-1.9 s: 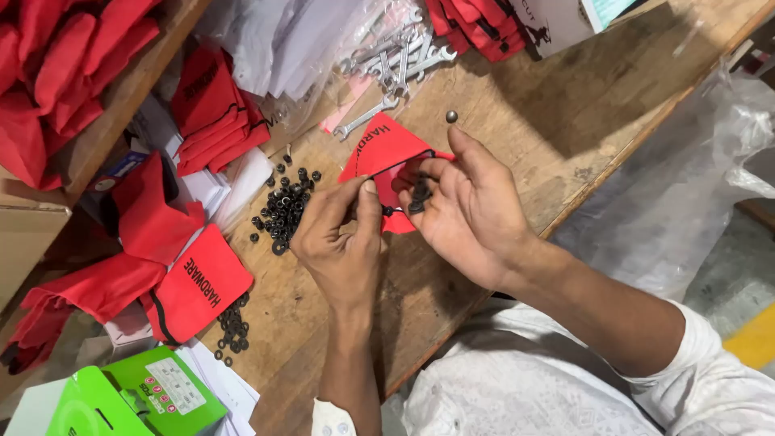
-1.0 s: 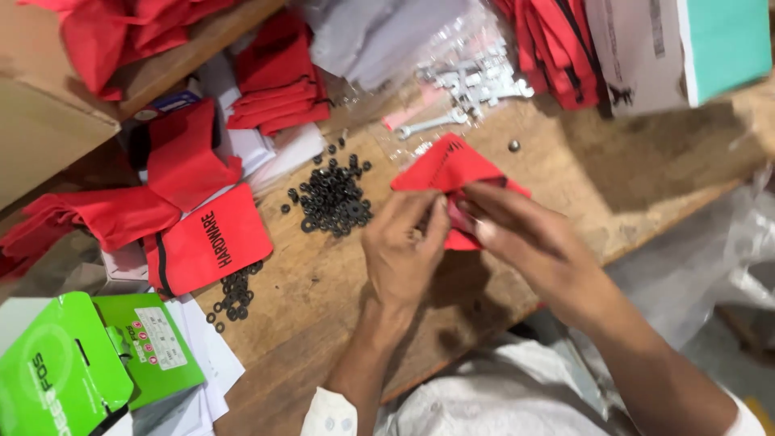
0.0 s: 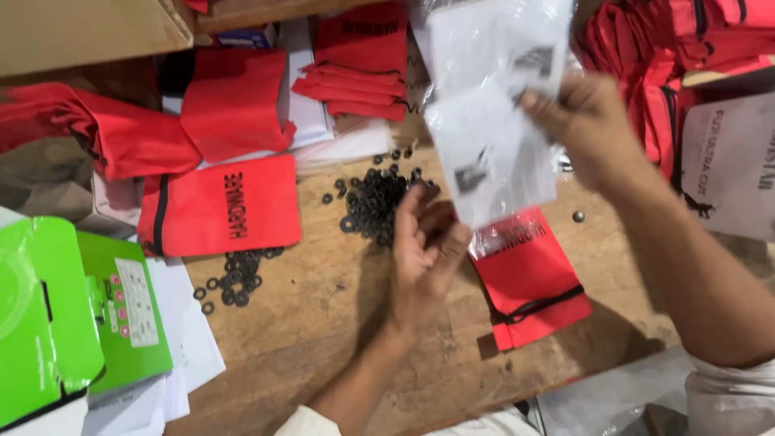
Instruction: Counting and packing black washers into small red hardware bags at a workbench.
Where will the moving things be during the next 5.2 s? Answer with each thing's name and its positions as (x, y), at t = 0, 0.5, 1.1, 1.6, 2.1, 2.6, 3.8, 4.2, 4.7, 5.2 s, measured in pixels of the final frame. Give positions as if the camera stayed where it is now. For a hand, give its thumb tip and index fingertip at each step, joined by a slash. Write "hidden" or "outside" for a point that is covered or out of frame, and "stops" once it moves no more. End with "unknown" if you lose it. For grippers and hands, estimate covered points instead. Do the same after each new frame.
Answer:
red HARDWARE zip pouch: (526, 276) (526, 276) (526, 276) (526, 276) (526, 276) (526, 276) (526, 276) (526, 276) (526, 276) (544, 256)
instruction sheet in clear plastic bag: (499, 55) (522, 126) (614, 152) (482, 226) (475, 221) (508, 236) (511, 253) (523, 278) (554, 295) (590, 359)
white leaflet in clear plastic bag: (494, 155) (455, 227) (456, 233) (442, 269) (442, 266) (497, 268) (513, 265) (524, 284) (558, 306) (589, 370)
left hand: (466, 228)/(429, 183) (444, 236)/(446, 224) (450, 247)/(460, 238) (473, 257)/(466, 226) (420, 275)/(381, 186) (465, 244)/(466, 208) (516, 292)/(500, 228) (474, 277)/(500, 252) (511, 285)/(527, 212) (542, 300)/(539, 289)
right hand: (525, 102)/(518, 101) (568, 113)/(556, 118) (652, 164)/(669, 148) (521, 209)/(528, 182) (517, 212)/(493, 199) (508, 238)/(499, 209) (527, 276)/(523, 256) (515, 310)/(521, 218) (581, 293)/(579, 262) (635, 359)/(619, 323)

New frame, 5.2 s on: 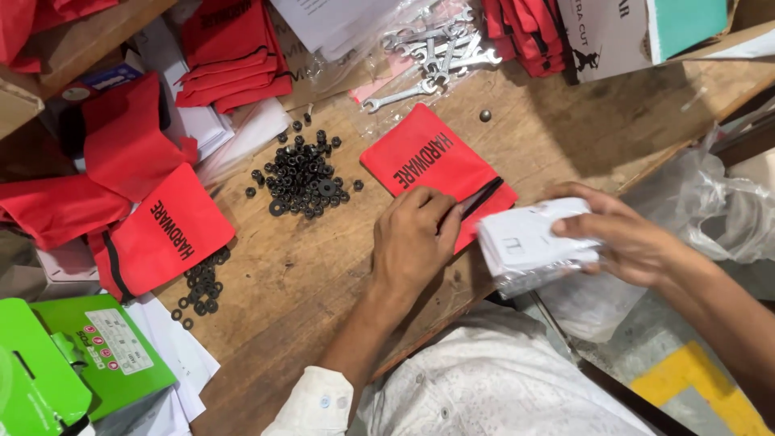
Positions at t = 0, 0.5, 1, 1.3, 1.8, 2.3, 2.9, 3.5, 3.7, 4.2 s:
red HARDWARE zip pouch: (436, 170) (458, 173) (455, 180) (436, 194) (451, 197) (454, 204) (444, 198) (428, 214) (420, 214) (424, 218)
instruction sheet in clear plastic bag: (536, 245) (514, 226) (518, 205) (505, 217) hidden hidden hidden hidden hidden hidden
white leaflet in clear plastic bag: (533, 254) (512, 236) (515, 213) (504, 224) hidden hidden hidden hidden hidden hidden
left hand: (456, 210)/(451, 202) (474, 211)/(470, 204) (486, 215)/(482, 202) (480, 204)/(473, 193) (511, 213)/(512, 200) (478, 221)/(479, 174) (433, 237)/(440, 210) (463, 278)/(467, 256) (473, 282)/(477, 270) (456, 260)/(460, 250)
right hand: (564, 228)/(548, 202) (523, 215)/(517, 189) (522, 188)/(528, 175) (511, 217)/(505, 184) (506, 208)/(512, 185) (498, 268)/(483, 251) (484, 266)/(476, 241) (495, 238)/(492, 228) (490, 232)/(498, 218) (514, 195)/(512, 169)

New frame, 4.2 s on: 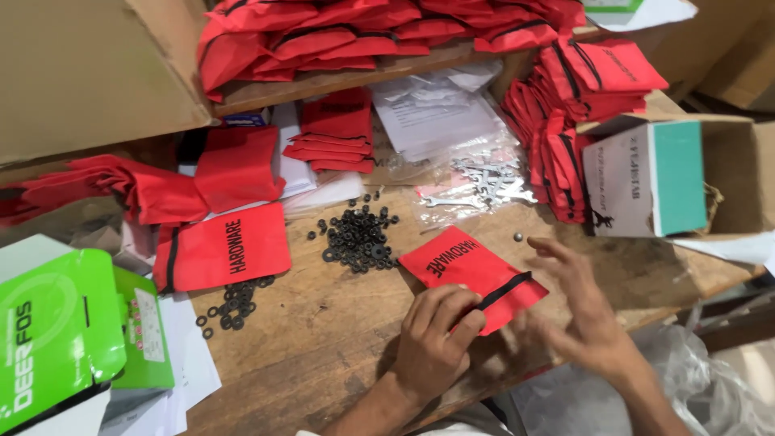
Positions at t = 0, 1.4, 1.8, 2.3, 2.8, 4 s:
red HARDWARE zip pouch: hidden hidden (318, 110) (315, 104) (314, 112) (464, 241)
left hand: (471, 325)/(479, 315) (469, 310)/(479, 290) (470, 311)/(481, 298) (464, 335)/(477, 317) (463, 350)/(474, 324) (483, 283)/(476, 274)
right hand: (526, 283)/(529, 260) (471, 94)/(458, 81) (437, 205)/(417, 198) (358, 136)/(340, 117) (340, 114)/(340, 112) (524, 183)/(523, 173)

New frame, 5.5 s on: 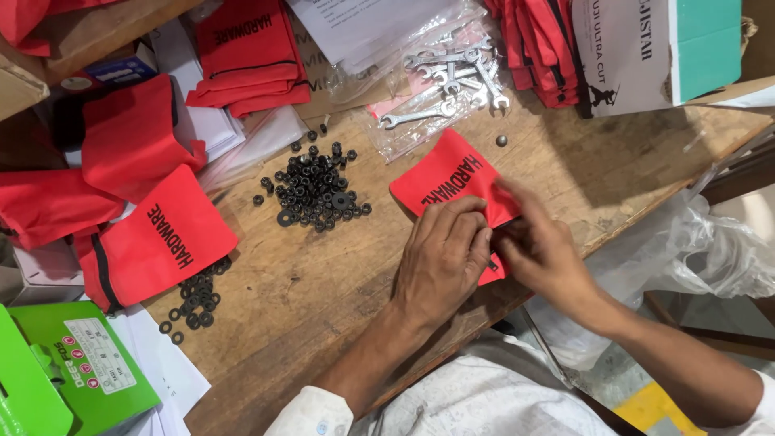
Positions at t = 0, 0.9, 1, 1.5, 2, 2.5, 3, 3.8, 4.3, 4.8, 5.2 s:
red HARDWARE zip pouch: (454, 194) (332, 221) stops
left hand: (487, 234)/(479, 218) (291, 245)/(283, 226) (301, 245)/(291, 222) (302, 242)/(291, 230) (299, 256)/(300, 231) (286, 276)/(291, 248) (304, 247)/(297, 233) (270, 231)/(274, 222) (212, 231)/(279, 203) (222, 236)/(290, 203) (219, 236)/(285, 201)
right hand: (502, 239)/(500, 187) (328, 231)/(321, 215) (336, 237)/(326, 223) (331, 243)/(318, 229) (338, 249)/(319, 236) (331, 245)/(320, 230) (338, 258)/(322, 246) (348, 232)/(329, 213) (317, 208)/(300, 202) (318, 217)/(303, 205) (314, 189)/(303, 183)

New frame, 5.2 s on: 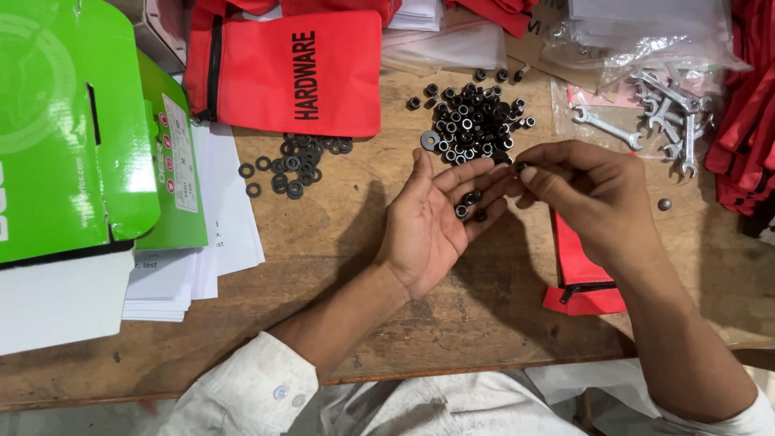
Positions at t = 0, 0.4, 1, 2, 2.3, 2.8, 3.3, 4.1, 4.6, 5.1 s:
few black nuts: (470, 206) (451, 192) (435, 178) (445, 186) (443, 185) (452, 186) (443, 185) (425, 177) (431, 179) (438, 184)
left hand: (411, 148)/(493, 161) (393, 139)/(469, 145) (375, 130)/(448, 130) (385, 133)/(464, 138) (384, 134)/(461, 136) (445, 179)/(463, 140) (429, 165)/(455, 138) (402, 152)/(434, 129) (405, 154)/(438, 128) (431, 172)/(451, 133)
right hand: (534, 172)/(524, 158) (535, 172)/(528, 156) (500, 184)/(510, 153) (491, 181)/(499, 164) (499, 195)/(502, 175) (500, 200)/(497, 181) (543, 179)/(529, 184) (515, 181)/(504, 167) (476, 220)/(472, 199) (562, 150)/(520, 165)

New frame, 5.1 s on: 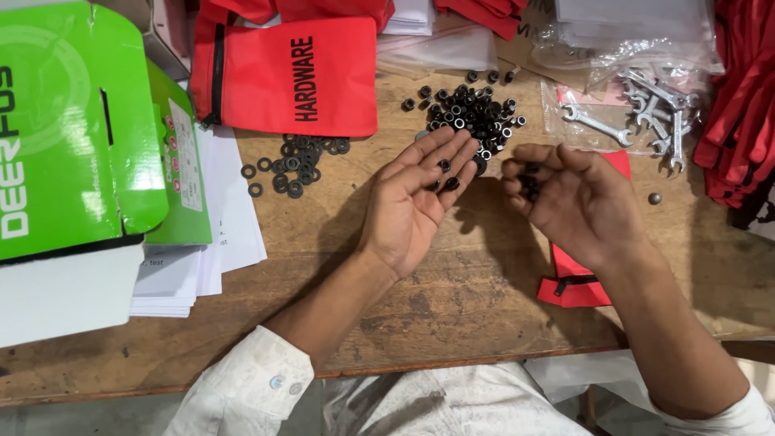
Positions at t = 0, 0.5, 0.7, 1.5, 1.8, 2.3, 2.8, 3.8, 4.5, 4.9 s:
few black nuts: (442, 178) (446, 176) (447, 177) (450, 180) (451, 181) (453, 183) (457, 187) (446, 183) (447, 187) (450, 195)
left hand: (434, 166)/(454, 129) (427, 179)/(455, 131) (429, 180)/(457, 133) (434, 188)/(460, 136) (437, 192)/(463, 133) (442, 188)/(464, 135) (460, 171)/(465, 134) (449, 181)/(462, 134) (446, 193)/(461, 136) (440, 183)/(466, 145)
right hand: (564, 145)/(523, 160) (553, 170)/(506, 147) (535, 198)/(506, 149) (550, 195)/(510, 149) (554, 206)/(511, 150) (563, 210)/(513, 153) (556, 207)/(512, 154) (535, 192)/(509, 155) (549, 166)/(511, 158) (594, 153)/(532, 152)

